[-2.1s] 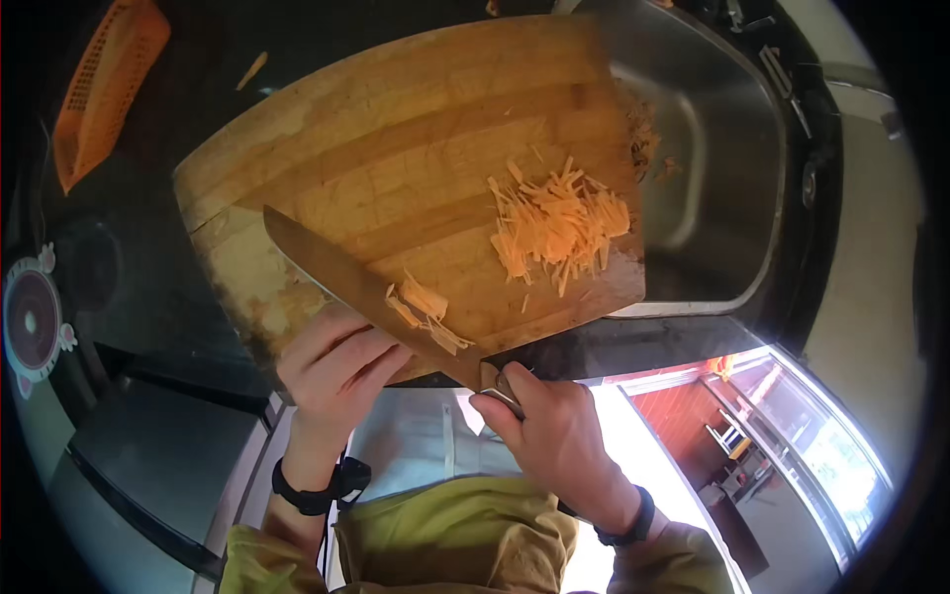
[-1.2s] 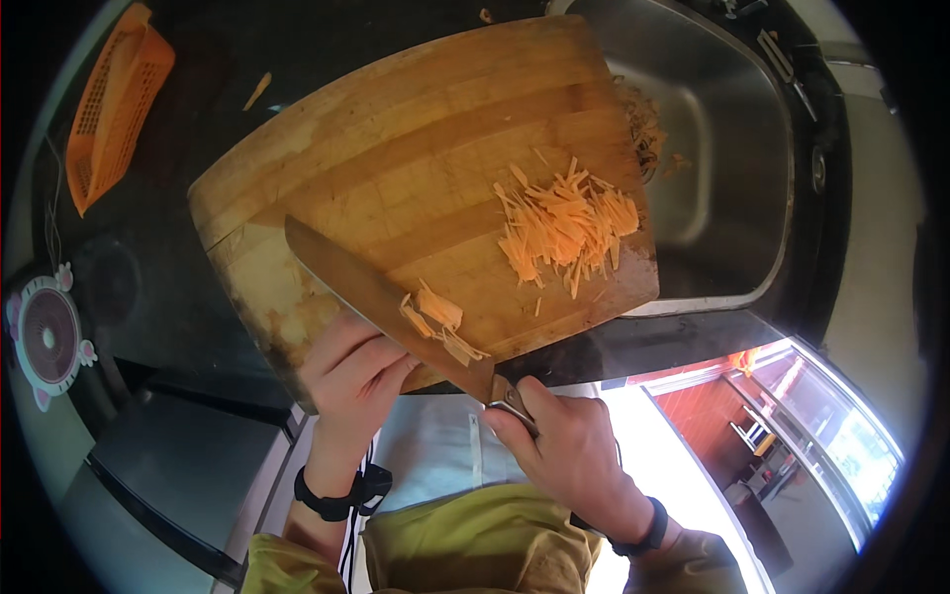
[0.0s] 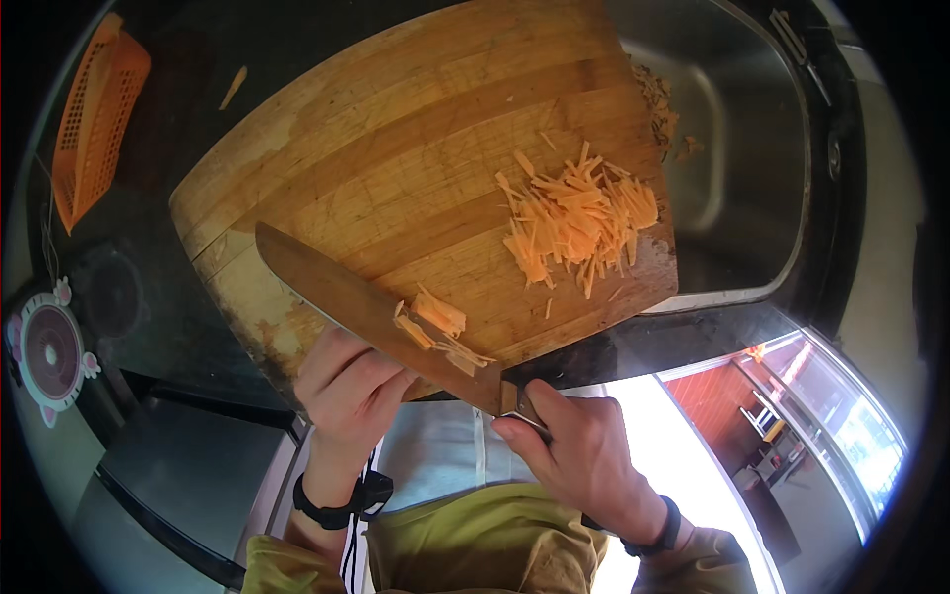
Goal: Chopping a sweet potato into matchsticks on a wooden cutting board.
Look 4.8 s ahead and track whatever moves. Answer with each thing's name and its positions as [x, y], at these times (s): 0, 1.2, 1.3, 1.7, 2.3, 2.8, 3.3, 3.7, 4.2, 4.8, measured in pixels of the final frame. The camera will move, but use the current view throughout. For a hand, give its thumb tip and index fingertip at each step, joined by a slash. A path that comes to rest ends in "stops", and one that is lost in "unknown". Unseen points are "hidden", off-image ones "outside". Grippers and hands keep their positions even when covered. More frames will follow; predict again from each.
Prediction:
large kitchen knife with wooden handle: [389, 327] [389, 315] [408, 286] [383, 316] [381, 308] [380, 310] [380, 306] [370, 311] [369, 312] [354, 323]
left hand: [415, 355]/[407, 348] [416, 348]/[410, 336] [427, 345]/[420, 332] [412, 349]/[401, 340] [410, 344]/[402, 336] [410, 344]/[402, 339] [414, 341]/[403, 332] [401, 338]/[395, 334] [393, 333]/[392, 326] [391, 343]/[389, 337]
right hand: [485, 428]/[544, 426] [472, 422]/[526, 425] [480, 385]/[530, 394] [462, 430]/[520, 434] [456, 422]/[512, 428] [459, 421]/[511, 427] [456, 429]/[512, 432] [452, 429]/[512, 430] [448, 421]/[510, 419] [441, 431]/[505, 435]

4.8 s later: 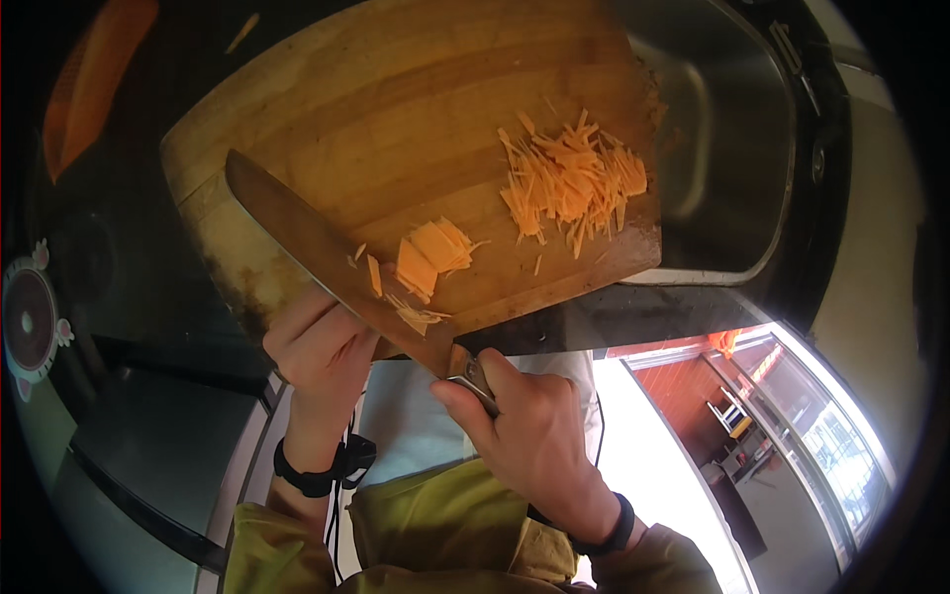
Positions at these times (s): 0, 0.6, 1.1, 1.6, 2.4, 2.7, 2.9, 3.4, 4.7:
large kitchen knife with wooden handle: [349, 273] [368, 264] [365, 277] [373, 261] [361, 281] [375, 251] [385, 248] [373, 274] [367, 278]
right hand: [431, 386]/[492, 394] [446, 383]/[498, 393] [440, 388]/[502, 397] [443, 369]/[488, 379] [440, 391]/[499, 401] [443, 362]/[492, 371] [446, 354]/[492, 368] [445, 388]/[499, 397] [439, 387]/[492, 395]

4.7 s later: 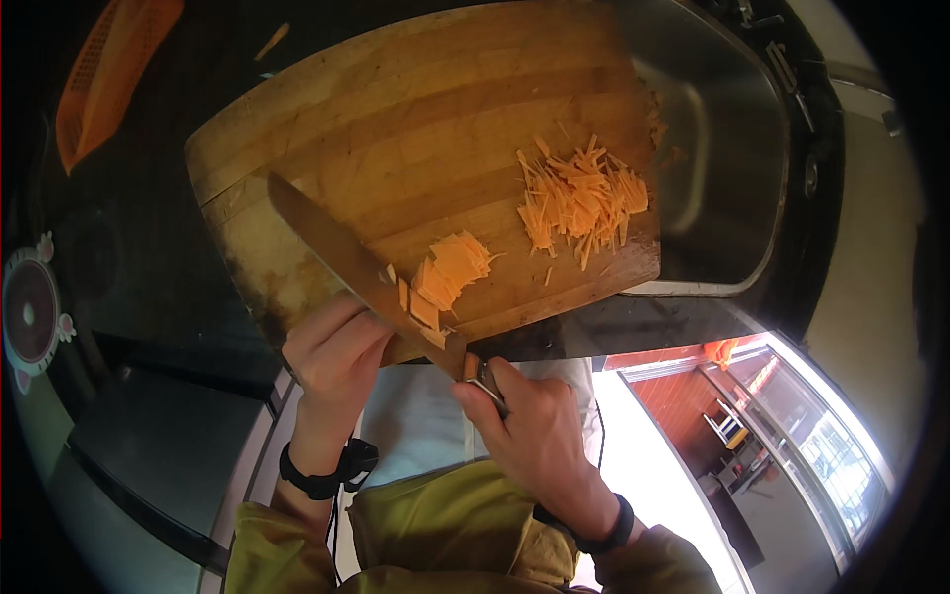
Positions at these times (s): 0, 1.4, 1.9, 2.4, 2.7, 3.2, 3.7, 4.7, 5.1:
large kitchen knife with wooden handle: [376, 285] [387, 268] [377, 285] [385, 275] [373, 283] [389, 269] [379, 284] [387, 276] [384, 265]
left hand: [390, 313]/[394, 302] [391, 324]/[398, 313] [384, 320]/[391, 312] [394, 318]/[398, 310] [390, 321]/[392, 311] [399, 321]/[403, 307] [400, 325]/[395, 315] [404, 326]/[401, 314] [407, 316]/[404, 300]
right hand: [445, 390]/[495, 398] [443, 371]/[488, 383] [451, 393]/[486, 400] [444, 371]/[486, 384] [444, 391]/[487, 403] [447, 371]/[488, 387] [446, 392]/[487, 403] [447, 378]/[488, 388] [476, 392]/[501, 403]

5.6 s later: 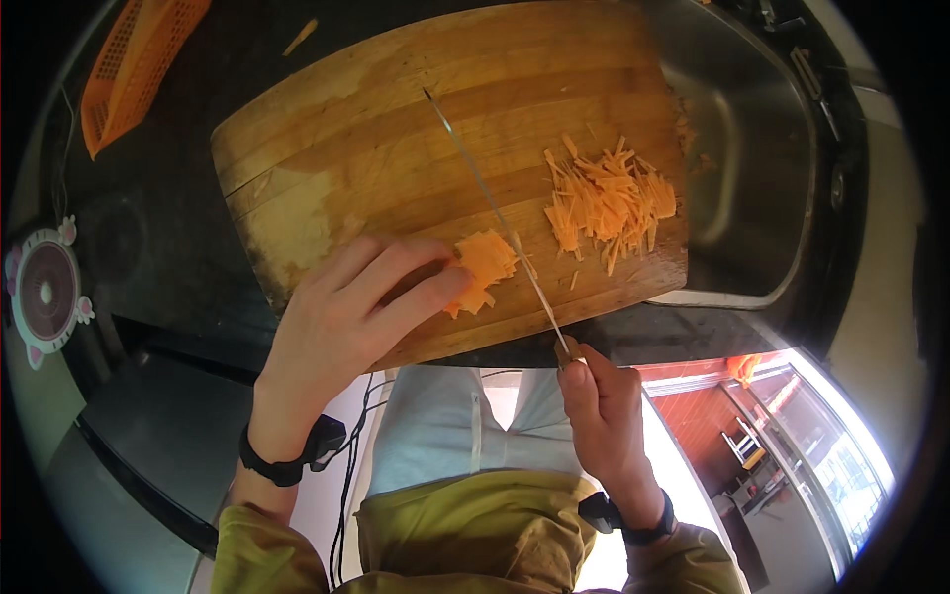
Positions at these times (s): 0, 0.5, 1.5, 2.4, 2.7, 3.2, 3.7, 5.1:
large kitchen knife with wooden handle: [502, 223] [454, 254] [539, 207] [519, 207] [526, 209] [516, 210] [523, 212] [627, 199]
bunch of flat orange sweet potato slices: [475, 269] [422, 263] [401, 250] [394, 262] [375, 256] [403, 255] [400, 266] [347, 256]
left hand: [421, 303]/[459, 275] [377, 305]/[406, 269] [430, 287]/[446, 257] [411, 300]/[428, 266] [375, 290]/[383, 239] [409, 289]/[429, 258] [424, 300]/[452, 261] [507, 270]/[534, 243]
right hand: [561, 359]/[566, 386] [505, 363]/[525, 391] [571, 349]/[577, 384] [560, 349]/[569, 382] [566, 350]/[574, 383] [562, 351]/[573, 384] [565, 354]/[575, 388] [619, 369]/[609, 393]

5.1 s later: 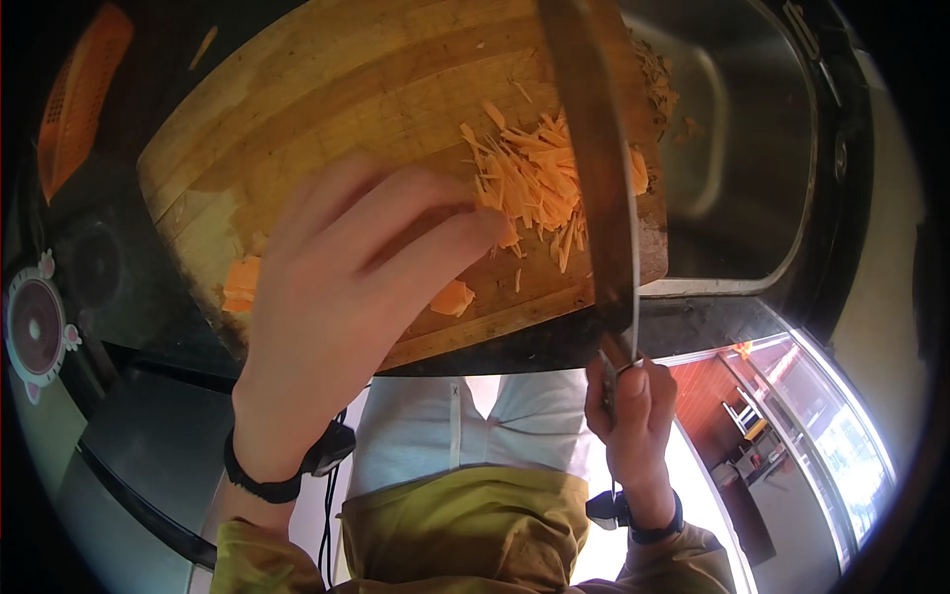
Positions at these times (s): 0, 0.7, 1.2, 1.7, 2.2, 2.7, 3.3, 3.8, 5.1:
large kitchen knife with wooden handle: [601, 171] [606, 172] [600, 170] [618, 173] [581, 198] [483, 310] [456, 341] [445, 333] [425, 333]
left hand: [457, 267]/[483, 234] [466, 211]/[474, 186] [466, 201]/[475, 172] [443, 190]/[472, 167] [420, 212]/[466, 184] [406, 319]/[426, 296] [405, 337]/[422, 317] [402, 330]/[418, 311] [400, 336]/[414, 320]
right hand: [596, 368]/[589, 389] [624, 351]/[598, 380] [616, 354]/[594, 379] [631, 352]/[607, 383] [628, 369]/[615, 396] [605, 392]/[647, 398] [571, 437]/[612, 433] [545, 427]/[590, 421] [529, 428]/[577, 427]

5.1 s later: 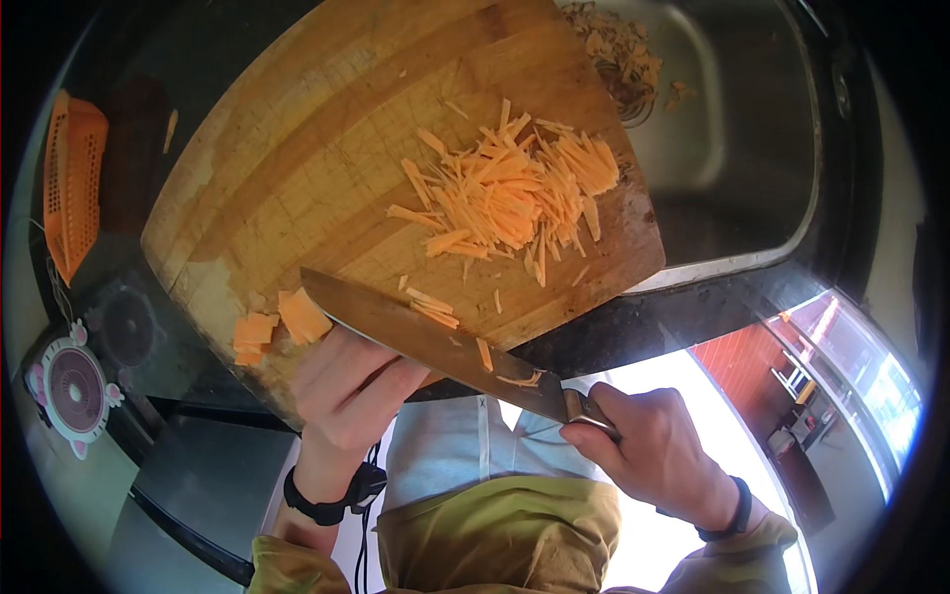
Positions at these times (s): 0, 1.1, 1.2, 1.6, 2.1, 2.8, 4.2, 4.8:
large kitchen knife with wooden handle: [445, 349] [435, 345] [438, 342] [429, 338] [433, 332] [435, 330] [422, 323] [421, 323]
right hand: [555, 432]/[606, 427] [540, 437]/[593, 432] [541, 428]/[594, 426] [534, 428]/[587, 424] [533, 410]/[590, 412] [535, 410]/[589, 410] [514, 411]/[568, 412] [513, 410]/[568, 413]

